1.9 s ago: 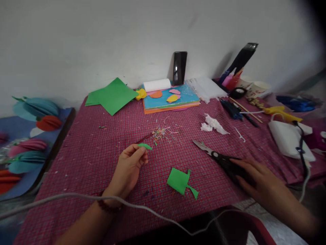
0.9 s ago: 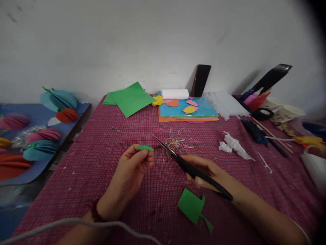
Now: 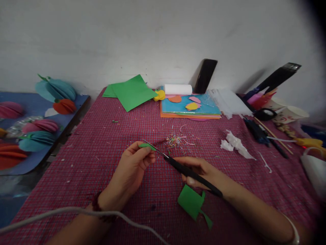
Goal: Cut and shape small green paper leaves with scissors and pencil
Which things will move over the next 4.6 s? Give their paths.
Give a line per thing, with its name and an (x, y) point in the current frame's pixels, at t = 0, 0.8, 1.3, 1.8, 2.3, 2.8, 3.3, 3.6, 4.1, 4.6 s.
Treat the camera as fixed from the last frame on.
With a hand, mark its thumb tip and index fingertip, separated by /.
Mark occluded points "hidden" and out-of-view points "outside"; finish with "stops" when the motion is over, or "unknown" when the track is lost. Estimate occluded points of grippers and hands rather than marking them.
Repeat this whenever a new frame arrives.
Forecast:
black-handled scissors: (182, 169) (181, 168) (181, 168) (180, 168) (180, 168) (182, 168) (185, 168) (187, 168) (190, 169) (190, 169)
small green paper leaf: (147, 146) (147, 146) (147, 145) (147, 146) (148, 146) (149, 146) (150, 147) (152, 148) (154, 152) (156, 155)
left hand: (153, 148)/(148, 148) (153, 147)/(148, 148) (152, 148)/(147, 148) (153, 148)/(148, 148) (152, 147)/(149, 148) (151, 145)/(149, 148) (153, 145)/(150, 150) (155, 148)/(151, 151) (157, 153)/(153, 155) (160, 155)/(156, 158)
right hand: (185, 185)/(168, 163) (185, 186)/(169, 163) (182, 184)/(168, 163) (180, 183)/(168, 163) (180, 182)/(169, 165) (182, 181)/(170, 165) (185, 182)/(173, 166) (188, 182)/(174, 165) (193, 184)/(177, 164) (192, 185)/(177, 166)

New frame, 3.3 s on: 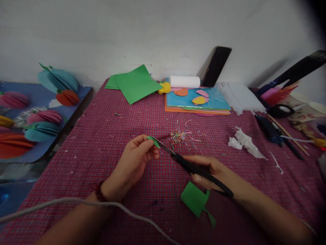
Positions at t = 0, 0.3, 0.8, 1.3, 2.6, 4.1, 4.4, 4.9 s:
black-handled scissors: (191, 165) (193, 166) (195, 168) (195, 168) (206, 158) (214, 144) stops
small green paper leaf: (154, 142) (155, 143) (158, 147) (160, 150) (163, 148) (169, 156) (168, 159) (142, 139)
left hand: (157, 140)/(154, 145) (159, 143)/(155, 146) (161, 148)/(156, 150) (164, 151)/(159, 154) (166, 150)/(160, 154) (170, 158)/(169, 156) (162, 143)/(169, 159) (149, 142)/(142, 141)
right hand: (189, 180)/(177, 163) (193, 180)/(178, 161) (198, 182)/(181, 160) (197, 183)/(181, 162) (203, 166)/(192, 147) (174, 160)/(174, 170) (172, 163)/(173, 171) (180, 154)/(178, 160)

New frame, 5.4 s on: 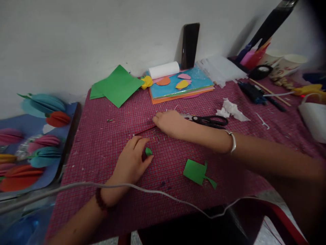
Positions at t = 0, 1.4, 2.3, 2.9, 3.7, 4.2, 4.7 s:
small green paper leaf: (148, 151) hidden hidden (163, 87) stops
dark red pencil: (146, 130) (196, 117) (199, 63) (177, 70) (176, 74) stops
left hand: (150, 154)/(152, 143) (149, 158)/(150, 159) (166, 91)/(166, 91) (165, 98)/(167, 92) stops
right hand: (160, 121)/(157, 122) (178, 128)/(178, 129) (181, 72)/(182, 75) (168, 79)/(168, 81) (167, 81)/(166, 83) stops

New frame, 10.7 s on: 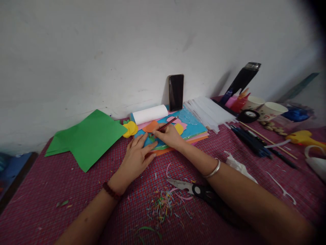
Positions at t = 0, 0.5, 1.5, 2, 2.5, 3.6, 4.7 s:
small green paper leaf: (151, 137) (152, 137) (151, 137) (151, 138) (151, 137) (151, 137) (147, 143)
dark red pencil: (165, 125) (166, 124) (165, 125) (167, 123) (166, 123) (174, 121) (163, 126)
left hand: (153, 154)/(157, 144) (153, 154)/(157, 144) (153, 154)/(157, 144) (153, 154)/(157, 144) (152, 156)/(153, 144) (147, 136)/(155, 136) (147, 161)/(150, 148)
right hand: (155, 132)/(154, 133) (156, 131)/(156, 133) (154, 132)/(154, 135) (156, 131)/(156, 133) (156, 132)/(156, 135) (160, 122)/(158, 125) (152, 134)/(153, 135)

